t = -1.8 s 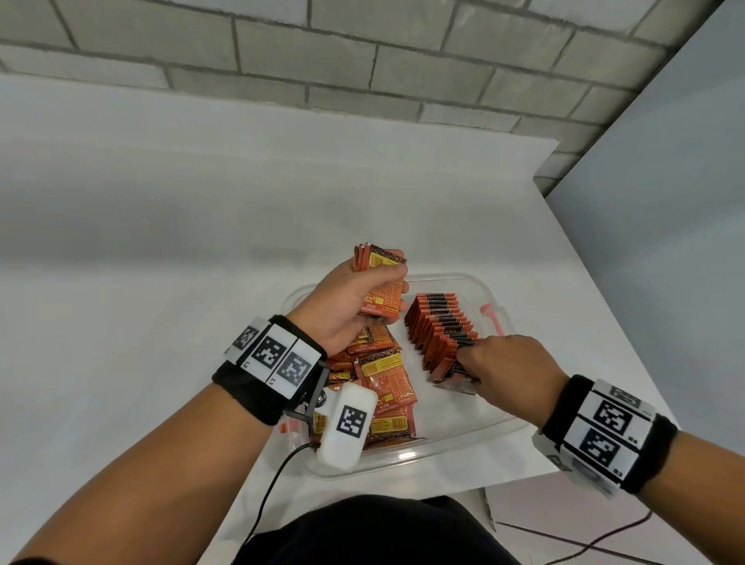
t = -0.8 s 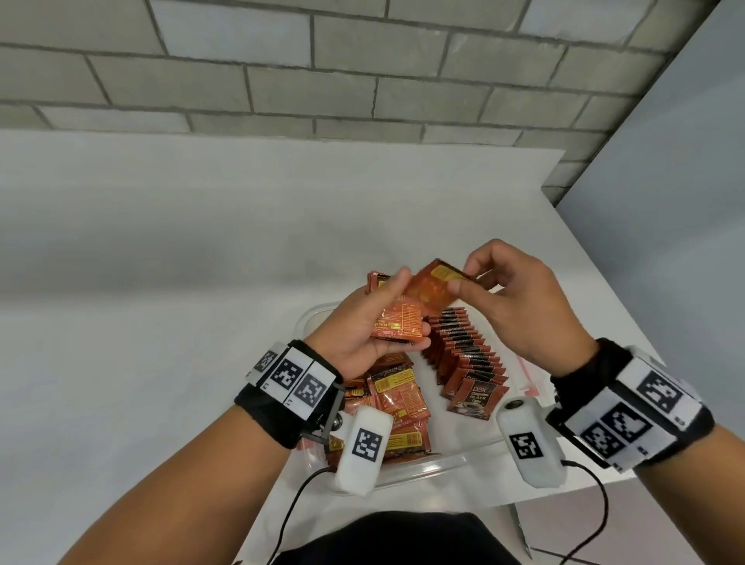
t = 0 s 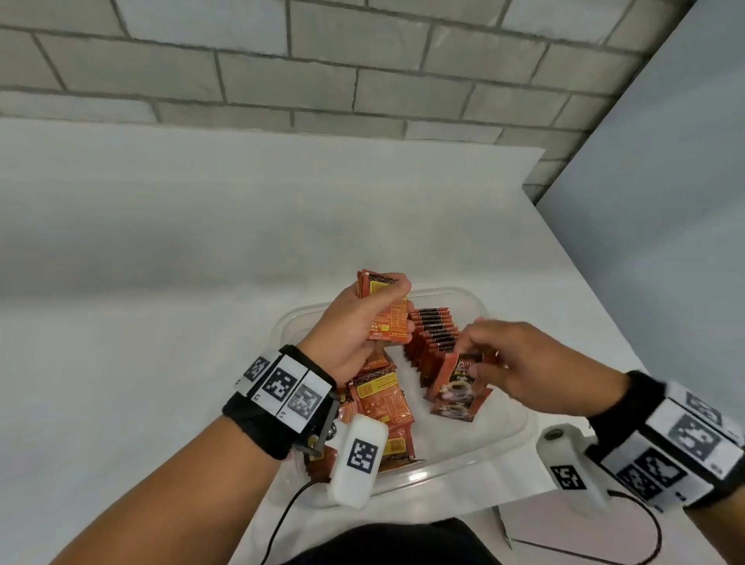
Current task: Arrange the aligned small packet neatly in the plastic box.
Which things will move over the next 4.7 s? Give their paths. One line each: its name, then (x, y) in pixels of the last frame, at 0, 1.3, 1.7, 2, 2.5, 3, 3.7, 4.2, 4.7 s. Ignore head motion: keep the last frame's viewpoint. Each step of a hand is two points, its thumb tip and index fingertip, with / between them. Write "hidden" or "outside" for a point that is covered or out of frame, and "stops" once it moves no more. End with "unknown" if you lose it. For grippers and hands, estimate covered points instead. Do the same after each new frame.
orange coffee packet: (458, 379) (452, 397) (454, 403) (463, 404) (463, 404) (463, 404) hidden hidden hidden
orange coffee packet: hidden hidden hidden (412, 312) (417, 276) (421, 312) (464, 409) (457, 408) (458, 411)
left hand: (410, 282)/(415, 278) (411, 286)/(412, 283) (410, 285)/(412, 282) (414, 300)/(421, 292) (378, 265)/(400, 279) (406, 309)/(413, 284) (408, 288)/(408, 284) stops
right hand: (466, 369)/(457, 364) (471, 416)/(478, 395) (481, 430)/(486, 389) (444, 354)/(455, 328) (437, 293)/(448, 293) (424, 300)/(414, 259) (479, 409)/(472, 403) (499, 434)/(491, 407) (476, 401)/(482, 395)

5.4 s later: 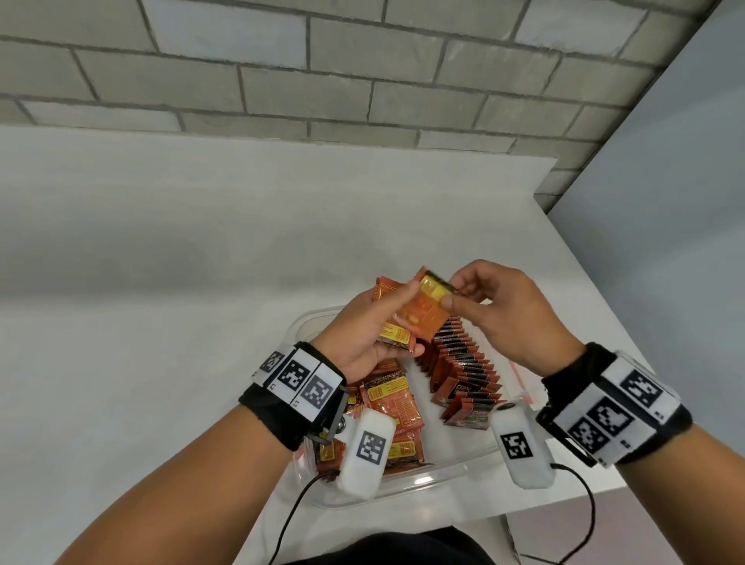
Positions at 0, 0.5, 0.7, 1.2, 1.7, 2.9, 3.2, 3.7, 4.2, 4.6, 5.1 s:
stack of orange coffee packets: (392, 319) (388, 303) (393, 306) (403, 311) (398, 314) (397, 313) (396, 316) (384, 305) (391, 309) stops
orange coffee packet: (425, 305) (426, 312) (430, 317) (445, 332) (470, 413) (467, 416) (476, 415) (476, 415) (476, 415) (476, 415) hidden
orange coffee packet: hidden hidden hidden hidden hidden hidden (425, 329) (420, 312) (441, 314) (453, 318) (470, 416)
left hand: (424, 287)/(433, 298) (419, 312)/(424, 295) (423, 320)/(428, 298) (433, 332)/(439, 312) (424, 302)/(425, 298) (408, 304)/(420, 304) (435, 325)/(439, 312) (417, 306)/(426, 296) (426, 307)/(433, 295) (420, 303)/(422, 294) (418, 297)/(423, 294)
right hand: (440, 297)/(448, 289) (440, 301)/(437, 285) (442, 299)/(434, 280) (459, 316)/(463, 315) (490, 417)/(495, 416) (476, 403)/(489, 395) (439, 317)/(439, 292) (420, 351)/(426, 329) (454, 299)/(430, 281) (464, 312)/(459, 299) (490, 411)/(494, 412)

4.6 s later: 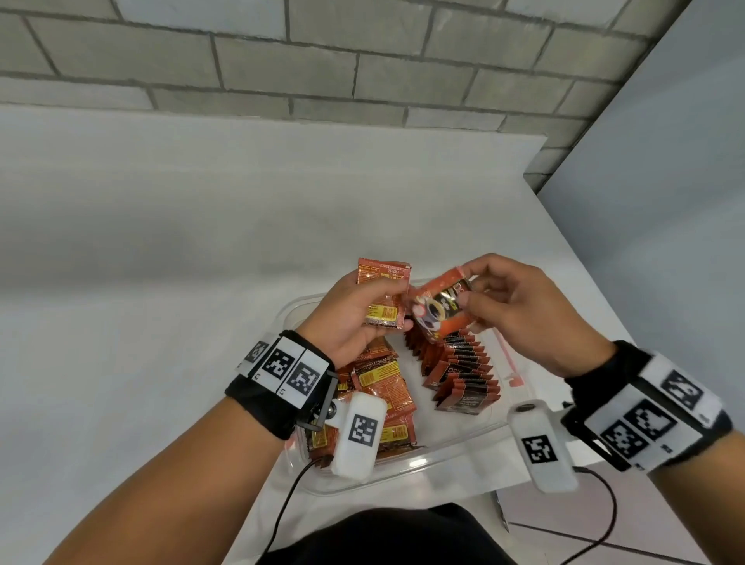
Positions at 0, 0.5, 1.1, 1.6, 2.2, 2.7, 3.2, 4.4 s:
stack of orange coffee packets: (382, 292) (386, 295) (386, 296) (387, 300) (389, 301) (432, 300) (429, 283) hidden
orange coffee packet: (445, 303) (462, 399) (460, 401) (465, 403) (464, 407) (479, 410) (479, 410) hidden
left hand: (410, 287)/(412, 278) (409, 281)/(414, 278) (403, 282)/(410, 279) (400, 287)/(400, 282) (398, 287)/(401, 282) (443, 288)/(443, 277) (412, 279)/(415, 257) (450, 317)/(445, 336)
right hand: (455, 296)/(450, 282) (481, 393)/(485, 394) (478, 387)/(489, 388) (476, 394)/(492, 385) (473, 401)/(492, 387) (444, 295)/(445, 277) (459, 308)/(468, 266) (476, 408)/(479, 408)

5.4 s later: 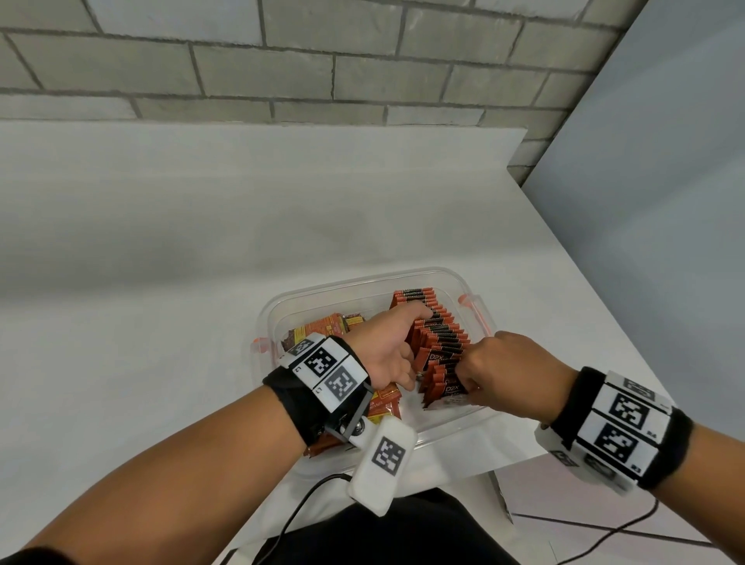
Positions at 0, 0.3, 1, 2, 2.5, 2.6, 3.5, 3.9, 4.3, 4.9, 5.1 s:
left hand: (431, 318)/(413, 336) (433, 321)/(432, 344) (436, 320)/(436, 342) (424, 300)/(441, 329) (425, 297)/(443, 322) (425, 296)/(443, 320) (429, 308)/(444, 330) (430, 309)/(446, 333) (430, 308)/(444, 334) (430, 301)/(445, 325) (431, 302)/(444, 326)
right hand: (464, 379)/(472, 383) (465, 369)/(470, 380) (461, 346)/(447, 340) (448, 327)/(434, 331) (441, 324)/(441, 300) (442, 323)/(442, 298) (454, 322)/(450, 305) (449, 330)/(448, 312) (453, 333)/(454, 307) (442, 334)/(442, 310) (442, 336)/(439, 311)

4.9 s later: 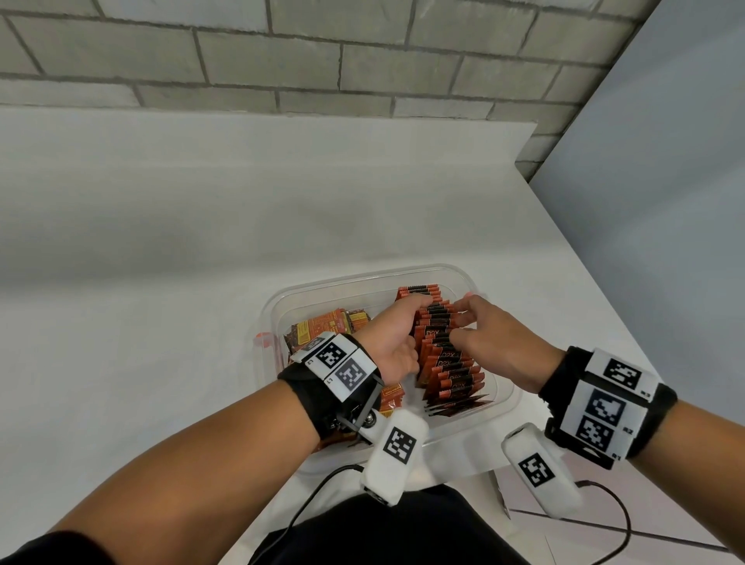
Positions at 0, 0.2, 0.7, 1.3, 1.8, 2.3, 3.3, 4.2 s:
bunch of orange coffee packets: (325, 326) (325, 326) (325, 326) (325, 326) (312, 337) (317, 330) (367, 263) (382, 265)
left hand: (436, 299)/(450, 323) (436, 300)/(449, 325) (433, 298)/(448, 327) (264, 287)/(267, 281) (273, 307)/(278, 300) (272, 305)/(274, 292) (374, 261)/(410, 252) (368, 263)/(388, 256)
right hand: (447, 332)/(447, 308) (447, 334)/(444, 309) (451, 336)/(441, 309) (356, 329)/(375, 304) (320, 329)/(338, 333) (313, 341)/(316, 336) (399, 250)/(381, 198) (428, 245)/(414, 220)

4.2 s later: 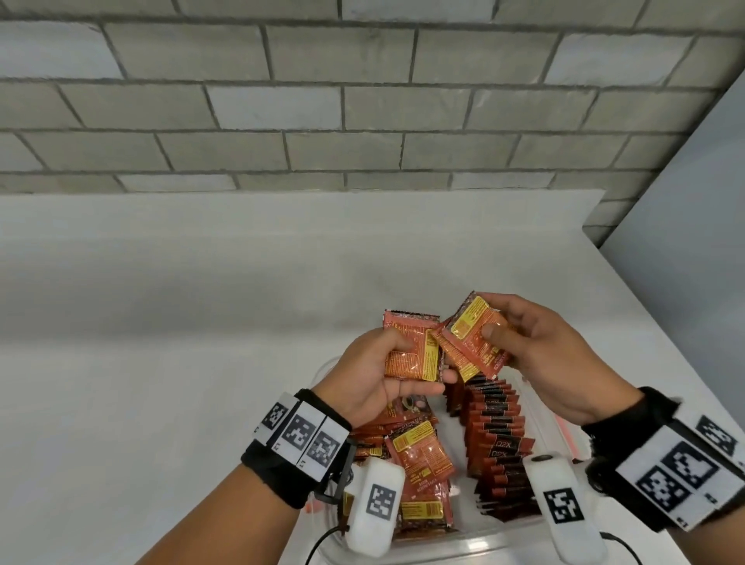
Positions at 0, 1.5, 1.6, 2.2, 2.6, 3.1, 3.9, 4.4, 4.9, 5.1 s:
bunch of orange coffee packets: (431, 344) (444, 366) (450, 369) (441, 380) (422, 371) (441, 383) (445, 389) (446, 390) (451, 385) (451, 385)
orange coffee packet: hidden hidden hidden (467, 378) (461, 377) (528, 446) (509, 477) (502, 478) (503, 459) (499, 451)
left hand: (417, 341)/(437, 335) (453, 353)/(468, 346) (459, 364)/(468, 355) (473, 359)/(483, 357) (457, 366)/(461, 359) (470, 367)/(473, 366) (471, 370)/(475, 369) (473, 371)/(477, 370) (470, 378)/(474, 369) (479, 383)/(480, 372)
right hand: (480, 325)/(465, 299) (432, 419)/(423, 298) (432, 411)/(420, 301) (472, 364)/(470, 313) (456, 415)/(462, 400) (538, 431)/(522, 433) (536, 497)/(535, 502) (534, 482)/(528, 496) (530, 499)/(539, 486) (509, 417)/(505, 389)

